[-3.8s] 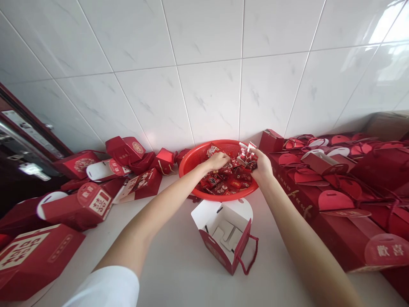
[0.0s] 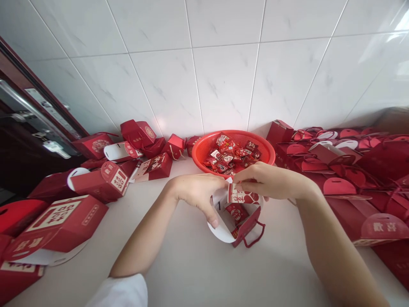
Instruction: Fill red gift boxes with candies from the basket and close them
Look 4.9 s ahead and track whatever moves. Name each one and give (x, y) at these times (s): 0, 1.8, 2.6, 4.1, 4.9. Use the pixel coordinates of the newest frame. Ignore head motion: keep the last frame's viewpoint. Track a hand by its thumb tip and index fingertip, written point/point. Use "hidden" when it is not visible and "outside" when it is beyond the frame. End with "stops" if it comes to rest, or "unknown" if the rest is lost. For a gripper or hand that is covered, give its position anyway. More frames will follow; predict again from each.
red gift box with round emblem: hidden (235, 217) (242, 217) (254, 215) (260, 224)
handful of wrapped candies: (242, 196) (233, 213) (233, 213) hidden hidden
right hand: (240, 186)/(246, 198) (237, 173)/(232, 177) (263, 207)/(265, 205) (283, 200)/(279, 190) (258, 195)/(251, 178)

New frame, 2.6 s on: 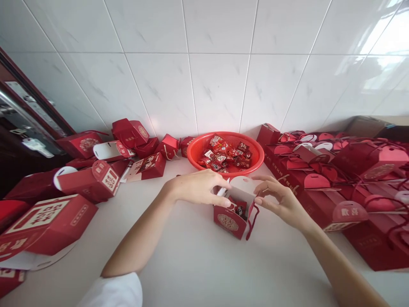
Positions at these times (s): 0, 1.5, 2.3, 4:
red gift box with round emblem: (235, 211) (247, 214) (257, 235) outside
left hand: (231, 206)/(227, 201) (245, 213)/(240, 206) (263, 194)/(264, 156) (282, 262)/(280, 260)
right hand: (254, 199)/(255, 198) (271, 192)/(267, 184) (249, 187)/(243, 172) outside

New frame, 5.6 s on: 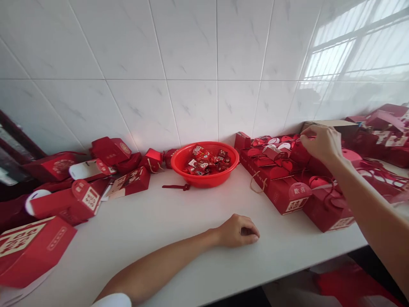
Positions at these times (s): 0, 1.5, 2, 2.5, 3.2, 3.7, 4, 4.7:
red gift box with square double-happiness label: outside outside hidden hidden (202, 207) (206, 196) (207, 195) (202, 201)
right hand: (301, 137)/(298, 138) outside outside outside (217, 194)/(218, 201) (219, 202)/(205, 197) (216, 205)/(205, 198) (222, 200)/(222, 200)

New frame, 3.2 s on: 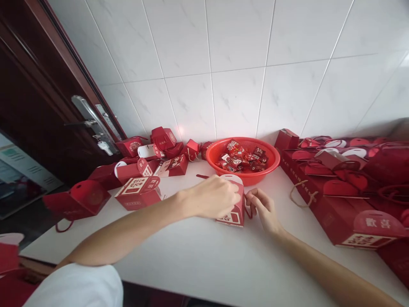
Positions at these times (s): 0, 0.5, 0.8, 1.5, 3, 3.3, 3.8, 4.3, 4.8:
red gift box with square double-happiness label: (230, 205) (236, 194) (237, 194) (231, 198) (239, 202) stops
left hand: (228, 201)/(223, 205) (246, 212)/(238, 216) (244, 221)/(234, 214) (227, 213)/(229, 191) (234, 165)/(234, 164) (233, 181)/(238, 175) (238, 176)/(238, 175) (238, 158)/(246, 152) (242, 158)/(247, 149)
right hand: (247, 193)/(247, 201) (249, 203)/(234, 194) (245, 205)/(234, 195) (252, 202)/(253, 202) (267, 181)/(268, 190) (264, 185)/(263, 192) (274, 168)/(272, 174) (246, 156)/(243, 151) (246, 149)/(250, 151)

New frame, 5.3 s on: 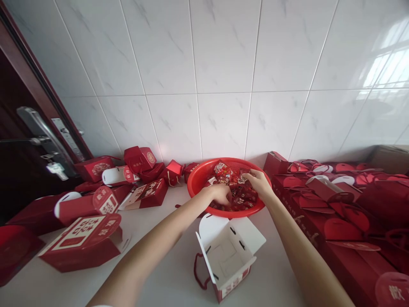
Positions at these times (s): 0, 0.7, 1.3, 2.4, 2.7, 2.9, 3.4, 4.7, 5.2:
left hand: (226, 208)/(228, 207) (229, 213)/(235, 217) (219, 182)/(216, 180) (223, 176)/(224, 176) (227, 172)/(228, 175) (224, 174)/(228, 172) (217, 174)/(222, 168) (229, 187)/(227, 186) (237, 164)/(238, 165)
right hand: (241, 174)/(247, 179) (240, 171)/(244, 175) (246, 170)/(248, 170) (242, 172)/(247, 174) (241, 172)/(245, 173) (241, 172)/(245, 173) (243, 172)/(247, 172) (246, 169)/(250, 171) (248, 166)/(249, 169)

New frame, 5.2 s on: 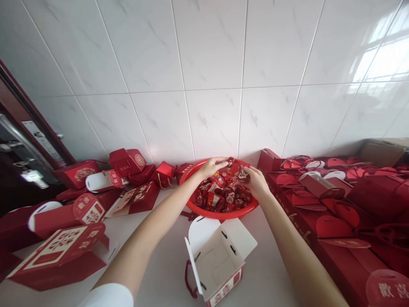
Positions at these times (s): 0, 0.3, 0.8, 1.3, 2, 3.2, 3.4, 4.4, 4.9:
handful of wrapped candies: (243, 175) (240, 172) (245, 169) (245, 171) (245, 172) (248, 167) stops
left hand: (230, 164)/(231, 164) (233, 175)/(236, 172) (225, 186)/(230, 179) (221, 178)/(221, 180) (221, 179)/(225, 179) (232, 180)/(241, 175) (225, 191)/(227, 188) (230, 186)/(234, 189) (230, 197)/(232, 191)
right hand: (240, 166)/(242, 168) (236, 168)/(240, 168) (242, 169)/(249, 167) (243, 165)/(248, 166) (244, 165)/(245, 164) (242, 166)/(250, 165) stops

